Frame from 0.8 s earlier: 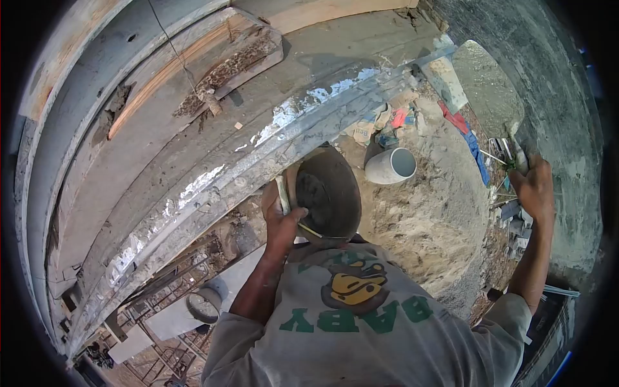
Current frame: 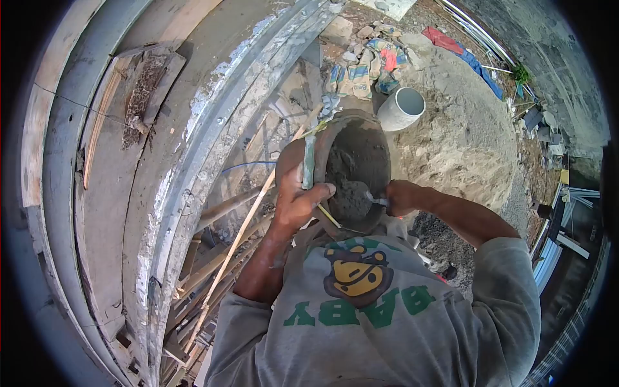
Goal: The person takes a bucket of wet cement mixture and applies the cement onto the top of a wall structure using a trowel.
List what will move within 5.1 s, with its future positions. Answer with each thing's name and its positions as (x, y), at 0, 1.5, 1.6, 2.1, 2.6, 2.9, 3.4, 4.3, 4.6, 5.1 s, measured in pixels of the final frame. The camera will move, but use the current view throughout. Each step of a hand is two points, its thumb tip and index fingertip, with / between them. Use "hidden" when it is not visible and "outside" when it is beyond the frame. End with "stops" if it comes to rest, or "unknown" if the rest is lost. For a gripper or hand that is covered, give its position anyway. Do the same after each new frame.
black cement bucket: (348, 174) (305, 156) (300, 157) (285, 165) (294, 162) (295, 165) (288, 159) (334, 183) (315, 184) (329, 180)
metal trowel with wooden handle: (360, 196) hidden hidden hidden hidden hidden outside (340, 206) (341, 178) (384, 125)
left hand: (328, 188)/(328, 171) (289, 181)/(274, 161) (286, 186)/(273, 168) (271, 191)/(261, 186) (280, 189)/(282, 186) (280, 190)/(280, 186) (270, 186)/(263, 167) (303, 212)/(302, 189) (277, 214)/(269, 200) (288, 197)/(282, 181)

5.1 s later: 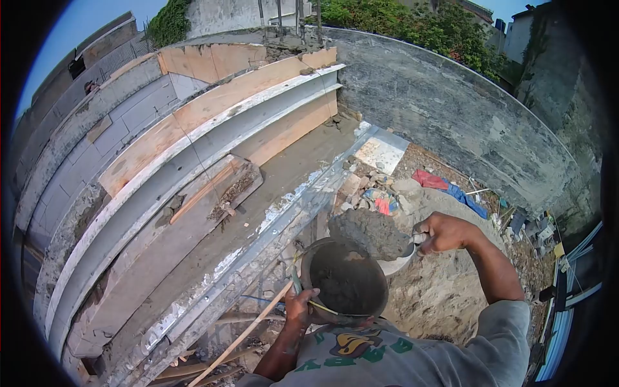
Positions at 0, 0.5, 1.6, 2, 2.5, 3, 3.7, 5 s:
black cement bucket: (344, 281) (329, 263) (324, 254) (322, 260) (321, 260) (322, 259) (317, 268) (316, 269)
metal trowel with wooden handle: (381, 236) (382, 11) (316, 22) (316, 21) (318, 20) (317, 25) outside (289, 12)
left hand: (315, 290)/(310, 281) (306, 279)/(300, 270) (308, 268)/(309, 277) (307, 275)/(308, 286) (308, 278)/(305, 277) (310, 278)/(296, 270) (301, 287)/(293, 291) (303, 284)/(294, 285)
right hand: (422, 254)/(421, 244) (413, 26)/(422, 25) (335, 20)/(333, 19) (342, 26)/(338, 18) (341, 22)/(347, 13) (341, 32)/(343, 24) outside/(348, 6) (342, 38)/(344, 25)

